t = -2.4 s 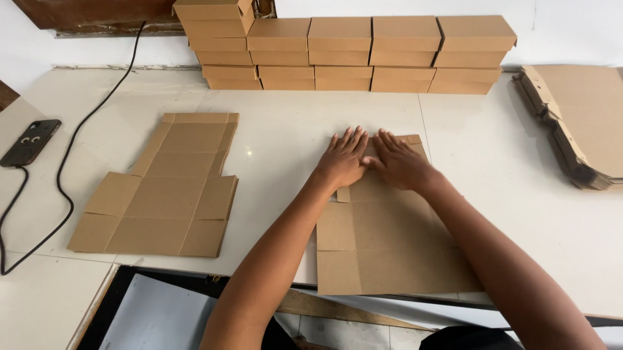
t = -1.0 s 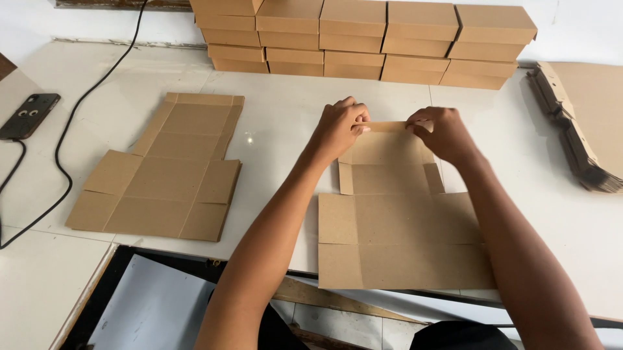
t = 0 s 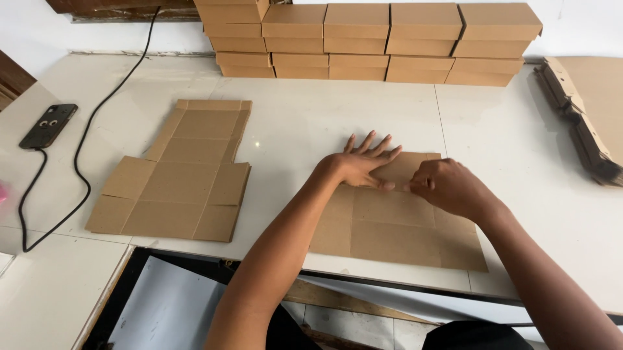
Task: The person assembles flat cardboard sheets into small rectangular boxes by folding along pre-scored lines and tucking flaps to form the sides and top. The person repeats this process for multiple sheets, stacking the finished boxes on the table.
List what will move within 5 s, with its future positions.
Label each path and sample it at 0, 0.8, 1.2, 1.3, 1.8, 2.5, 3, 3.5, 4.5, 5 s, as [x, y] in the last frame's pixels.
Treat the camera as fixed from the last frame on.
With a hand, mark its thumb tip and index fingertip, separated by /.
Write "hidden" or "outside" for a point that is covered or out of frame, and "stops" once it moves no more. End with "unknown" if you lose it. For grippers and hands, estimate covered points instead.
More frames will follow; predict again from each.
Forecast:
brown cardboard box blank: [394, 199] [399, 205] [396, 205] [395, 205] [394, 204] [399, 188] stops
left hand: [400, 189]/[399, 150] [381, 180]/[379, 154] [363, 171]/[358, 148] [375, 171]/[366, 148] [369, 172]/[363, 150] [357, 127]/[379, 95] [362, 135]/[358, 122] [340, 246]/[317, 241] [419, 284]/[395, 236] [368, 243]/[349, 204]
right hand: [411, 187]/[410, 184] [407, 172]/[409, 149] [413, 176]/[419, 154] [402, 175]/[407, 153] [410, 173]/[414, 150] [472, 139]/[480, 122] [391, 196]/[379, 167] [387, 194]/[380, 165] [390, 191]/[382, 163] [370, 245]/[357, 184]

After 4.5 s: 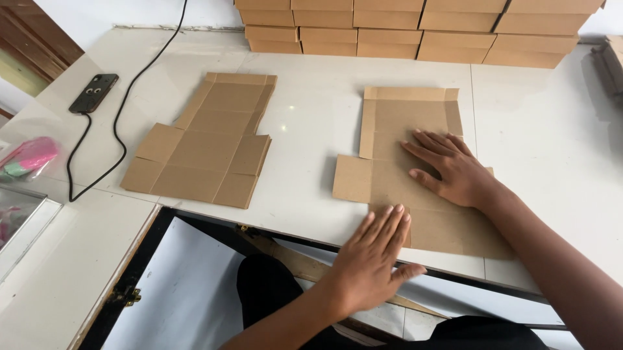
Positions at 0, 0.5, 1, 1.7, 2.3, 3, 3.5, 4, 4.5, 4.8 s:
left hand: [427, 261]/[408, 215] [380, 219]/[364, 180] [389, 233]/[385, 194] [381, 227]/[388, 200] [390, 213]/[349, 157] [398, 197]/[383, 160] [396, 201]/[385, 163] [375, 145]/[362, 135] [381, 132]/[384, 122] [382, 126]/[382, 125]
right hand: [408, 171]/[402, 143] [382, 222]/[375, 161] [394, 223]/[402, 138] [386, 205]/[371, 167] [388, 171]/[379, 143] [384, 164]/[375, 145] [382, 155]/[374, 148] [383, 142]/[378, 127] [386, 142]/[383, 130] [389, 142]/[388, 131]

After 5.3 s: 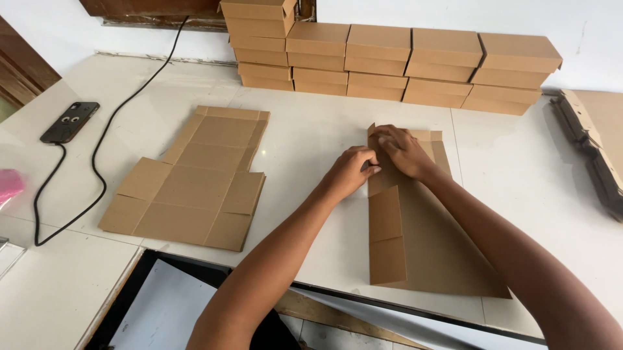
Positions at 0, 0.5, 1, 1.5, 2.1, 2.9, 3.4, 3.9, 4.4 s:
left hand: [378, 169]/[375, 167] [385, 186]/[375, 173] [382, 178]/[373, 162] [376, 182]/[377, 168] [377, 152]/[372, 136] [388, 142]/[383, 129] [394, 138]/[383, 126] [410, 145]/[404, 127] [420, 152]/[424, 137]
right hand: [381, 141]/[373, 131] [373, 159]/[372, 156] [379, 166]/[371, 157] [369, 237]/[376, 164] [366, 227]/[373, 166] [367, 216]/[372, 174] [434, 154]/[443, 143] [436, 151]/[444, 130] [446, 143]/[440, 128]

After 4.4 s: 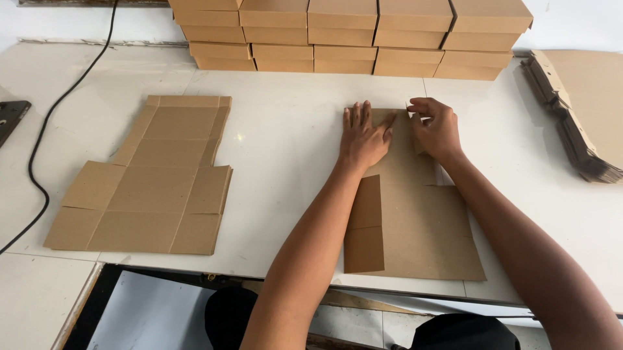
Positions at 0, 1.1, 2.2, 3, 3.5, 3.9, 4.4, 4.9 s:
left hand: [391, 130]/[394, 113] [398, 130]/[398, 116] [402, 129]/[409, 110] [405, 134]/[404, 118] [403, 134]/[403, 116] [411, 143]/[405, 118] [416, 148]/[405, 120] [410, 152]/[409, 125]
right hand: [417, 118]/[410, 102] [405, 125]/[403, 112] [404, 137]/[412, 111] [412, 165]/[408, 151] [433, 171]/[435, 128] [414, 172]/[418, 150] [414, 181]/[417, 161] [434, 222]/[446, 185]

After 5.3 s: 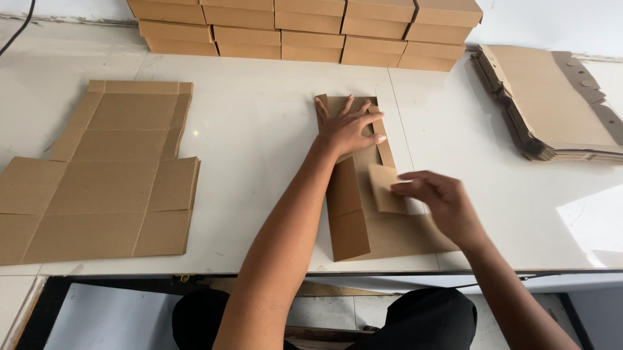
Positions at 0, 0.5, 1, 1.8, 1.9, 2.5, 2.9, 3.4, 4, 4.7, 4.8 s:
brown cardboard box blank: [366, 175] [362, 176] [362, 178] [361, 177] [360, 178] [358, 176] [357, 176] [357, 177] [361, 185] [359, 160] [359, 153]
left hand: [382, 137]/[382, 115] [395, 170]/[394, 128] [390, 172]/[392, 128] [391, 172]/[392, 128] [391, 173]/[392, 127] [392, 174]/[392, 129] [389, 173]/[391, 128] [389, 166]/[388, 124] [358, 264]/[376, 190] [327, 183]/[329, 143] [324, 176]/[315, 132]
right hand: [412, 185]/[403, 172] [389, 192]/[390, 167] [406, 249]/[400, 218] [433, 260]/[430, 220] [435, 261]/[436, 221] [396, 236]/[391, 223] [401, 246]/[399, 209] [410, 296]/[412, 261] [401, 262]/[391, 190] [398, 174]/[396, 140] [397, 166]/[391, 136]

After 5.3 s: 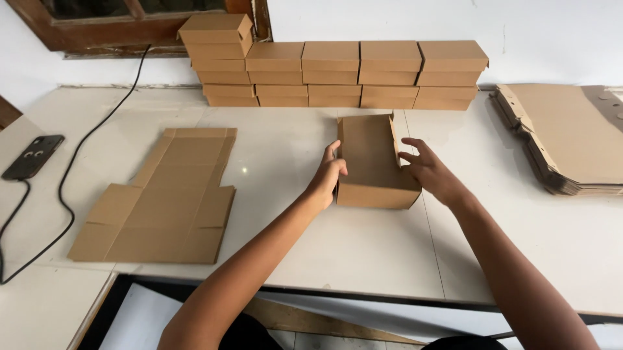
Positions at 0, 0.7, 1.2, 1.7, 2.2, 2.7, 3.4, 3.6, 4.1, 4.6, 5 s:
brown cardboard box blank: [374, 163] [377, 158] [375, 161] [377, 165] [379, 169] [382, 171] [385, 173] [384, 174] [381, 187] [376, 190] [379, 184]
left hand: [348, 174]/[337, 142] [356, 150]/[344, 127] [337, 145]/[343, 117] [334, 150]/[349, 118] [335, 152]/[352, 120] [332, 160]/[353, 124] [333, 161]/[356, 128] [341, 155]/[355, 132] [338, 147]/[336, 131] [338, 149]/[347, 122] [339, 153]/[352, 126]
right hand: [408, 174]/[393, 137] [402, 167]/[398, 141] [417, 144]/[434, 115] [424, 149]/[431, 114] [428, 153]/[433, 110] [434, 152]/[439, 110] [441, 153]/[424, 130] [438, 156]/[434, 129] [428, 143]/[425, 140] [430, 242]/[436, 188] [417, 191]/[425, 173]

